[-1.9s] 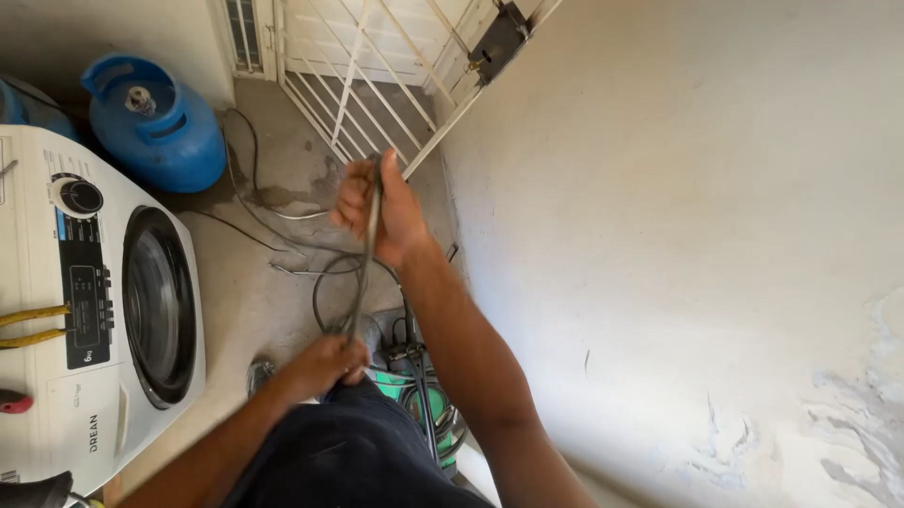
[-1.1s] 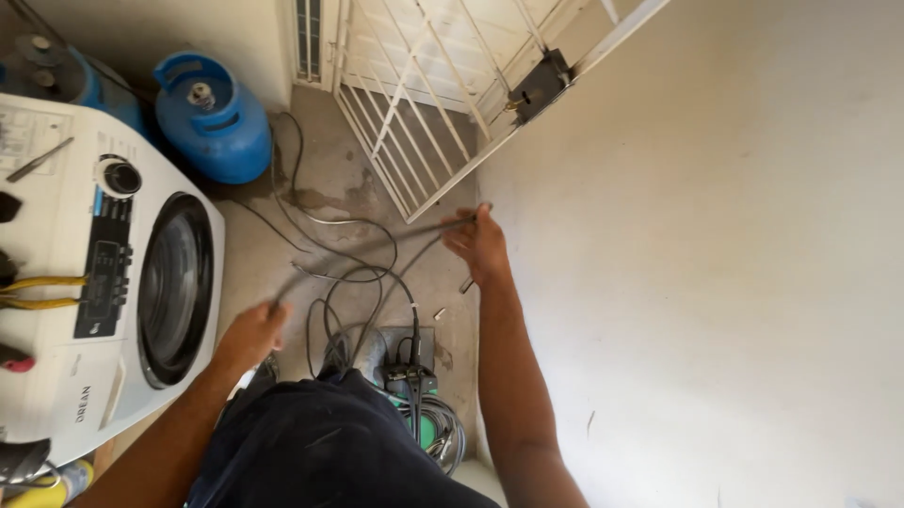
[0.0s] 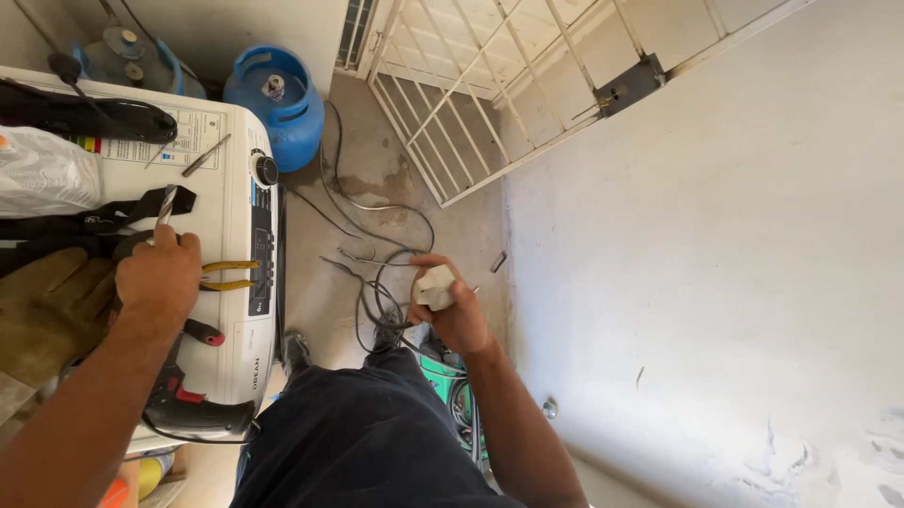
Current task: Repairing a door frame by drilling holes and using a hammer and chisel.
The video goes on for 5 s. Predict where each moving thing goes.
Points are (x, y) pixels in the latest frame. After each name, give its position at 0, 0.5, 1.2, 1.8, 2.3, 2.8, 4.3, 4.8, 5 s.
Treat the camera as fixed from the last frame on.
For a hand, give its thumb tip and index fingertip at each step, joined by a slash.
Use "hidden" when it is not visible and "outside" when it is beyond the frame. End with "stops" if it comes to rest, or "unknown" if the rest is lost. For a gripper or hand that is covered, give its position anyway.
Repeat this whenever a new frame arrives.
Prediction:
black extension cord with white socket: (435, 288) (403, 324) (427, 337) (433, 337) (437, 340) (425, 337) (536, 367) (628, 252) (636, 225)
black power plug with cable: (64, 66) (340, 346) (389, 325) (389, 319) (393, 318) (390, 312) (456, 380) (529, 241) (534, 212)
left hand: (175, 273)/(177, 250) (346, 366)/(344, 328) (394, 346)/(395, 323) (392, 339)/(381, 335) (398, 344)/(379, 339) (405, 338)/(380, 337) unknown
right hand: (457, 283)/(412, 263) (425, 301)/(391, 264) (435, 291)/(424, 290) (434, 292)/(415, 298) (438, 285)/(411, 303) (432, 281)/(410, 302) (504, 378)/(490, 352) (588, 241)/(595, 239) (599, 209)/(606, 212)

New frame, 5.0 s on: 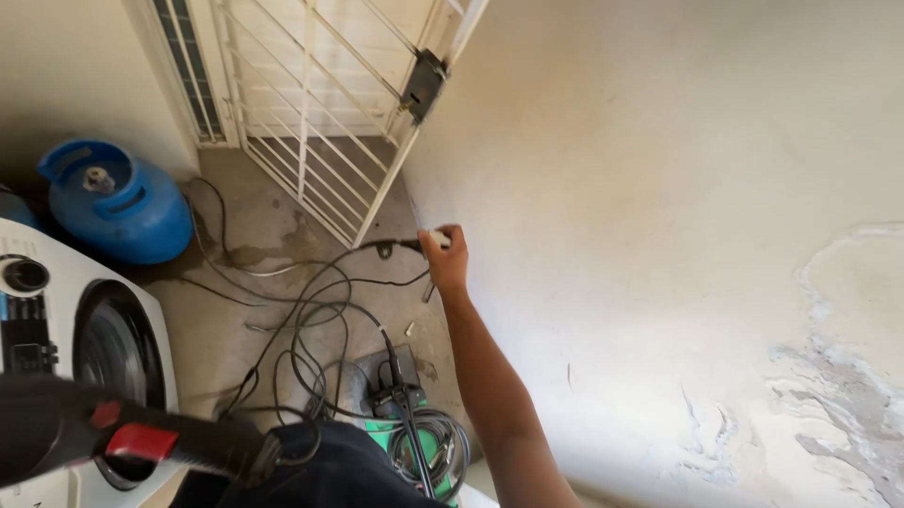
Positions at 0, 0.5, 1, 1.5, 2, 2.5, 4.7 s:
black extension cord with white socket: (438, 241) (411, 258) stops
black and red electric drill: hidden (179, 236) (306, 210) (444, 249) (527, 281) (543, 296) (501, 278)
white barred metal gate: (332, 99) (332, 99) (313, 46) (325, 10) (345, 141) (345, 151) (175, 180)
black power plug with cable: (414, 246) (388, 278) stops
right hand: (418, 232)/(436, 232) (451, 95)/(475, 76) (442, 64)/(457, 23) (453, 323)/(396, 329) (528, 356)/(483, 340) (544, 367)/(500, 352) (514, 345)/(467, 334)

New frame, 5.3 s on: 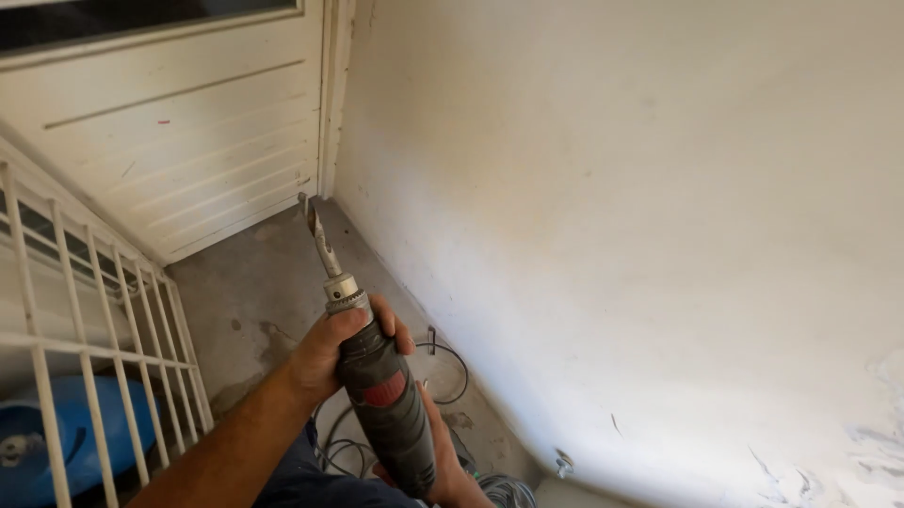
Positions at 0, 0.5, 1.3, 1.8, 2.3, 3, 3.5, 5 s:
black and red electric drill: (381, 388) (307, 230) (256, 60) (237, 41) (249, 30) (245, 9) (243, 0) outside
left hand: (367, 312)/(386, 328) (309, 144)/(319, 164) (242, 135)/(232, 105) (233, 99)/(211, 78) (248, 90)/(232, 89) (238, 60)/(226, 54) (235, 48)/(203, 42) outside
right hand: (384, 463)/(429, 376) (290, 314)/(352, 250) (274, 14)/(252, 23) outside outside outside outside outside

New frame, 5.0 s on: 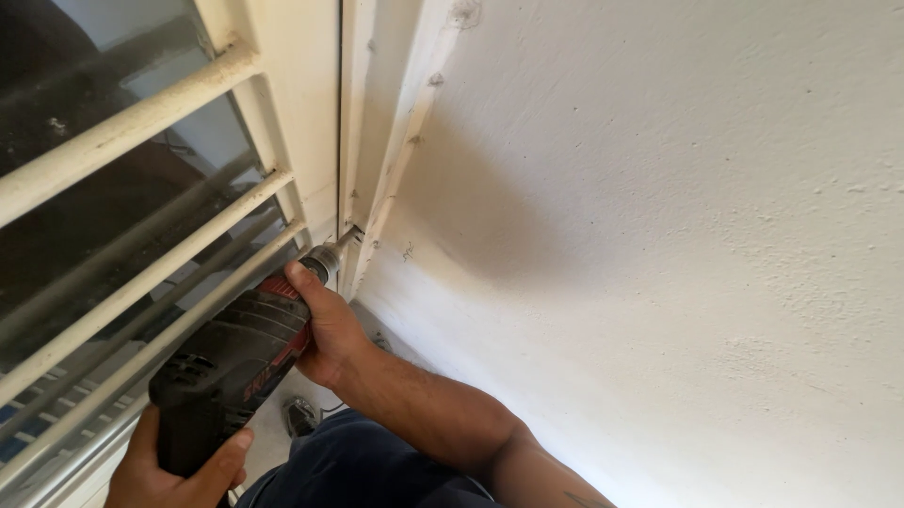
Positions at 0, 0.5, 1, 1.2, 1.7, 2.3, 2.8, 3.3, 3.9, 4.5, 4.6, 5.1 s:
black and red electric drill: (243, 346) (268, 350) (254, 352) (230, 359) (251, 381) (242, 372) (255, 353) (247, 341) (246, 329) (268, 335) (271, 336) (296, 356)
left hand: (248, 434)/(204, 403) (277, 446)/(211, 401) (265, 443)/(219, 408) (245, 442)/(196, 401) (247, 478)/(215, 417) (239, 466)/(192, 408) (261, 451)/(219, 397) (252, 431)/(219, 389) (252, 412)/(225, 392) (268, 428)/(219, 379) (277, 425)/(212, 383) (304, 456)/(228, 392)
right hand: (292, 266)/(269, 277) (314, 269)/(288, 290) (298, 267)/(281, 289) (280, 265)/(263, 291) (286, 311)/(274, 330) (282, 293)/(268, 313) (292, 280)/(284, 299) (291, 260)/(275, 285) (294, 248)/(271, 272) (313, 255)/(285, 281) (317, 258)/(288, 283) (339, 277)/(302, 298)

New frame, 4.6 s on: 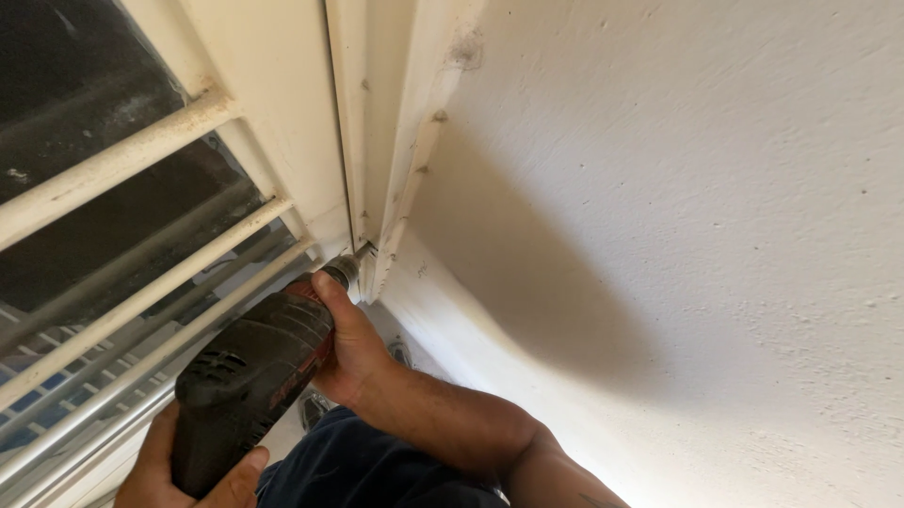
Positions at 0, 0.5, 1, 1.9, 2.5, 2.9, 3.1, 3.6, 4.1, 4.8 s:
black and red electric drill: (266, 353) (290, 374) (298, 381) (252, 348) (245, 343) (251, 343) (266, 348) (292, 367) (291, 385) (244, 344)
left hand: (258, 447)/(203, 395) (285, 479)/(220, 403) (299, 482)/(232, 403) (242, 439)/(224, 403) (238, 431)/(220, 406) (244, 432)/(217, 392) (253, 444)/(213, 389) (297, 469)/(227, 399) (287, 478)/(228, 410) (244, 433)/(227, 410)
right hand: (319, 278)/(290, 299) (340, 297)/(304, 313) (343, 306)/(301, 318) (301, 270)/(284, 293) (297, 264)/(284, 284) (308, 262)/(284, 285) (319, 267)/(287, 290) (346, 292)/(305, 312) (346, 322)/(292, 324) (310, 300)/(265, 304)

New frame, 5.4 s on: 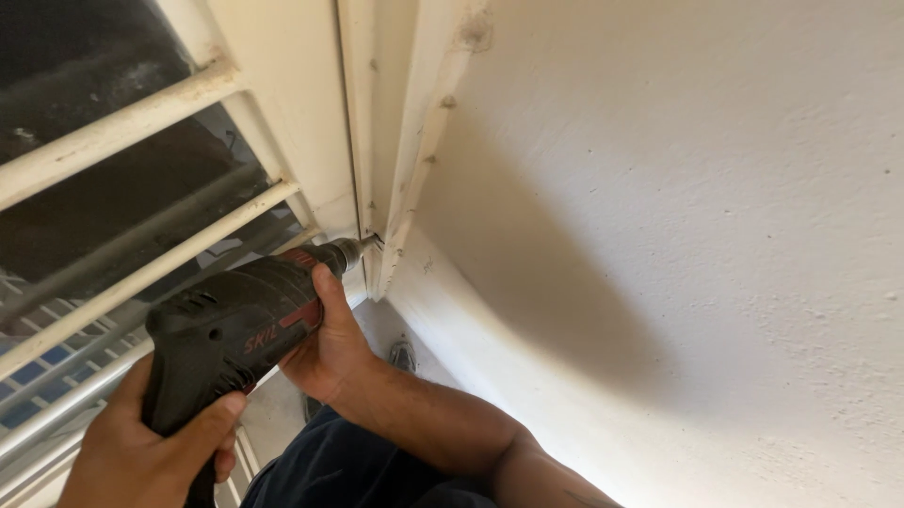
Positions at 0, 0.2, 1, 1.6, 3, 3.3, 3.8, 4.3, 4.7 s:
black and red electric drill: (243, 313) (248, 315) (259, 334) (269, 337) outside outside outside outside outside
left hand: (237, 395)/(217, 378) (246, 402)/(220, 376) (257, 431)/(215, 374) (263, 428)/(222, 383) outside outside outside outside outside
right hand: (318, 267)/(266, 274) (323, 269)/(267, 276) (335, 286)/(277, 288) (330, 296)/(271, 299) outside outside outside outside outside

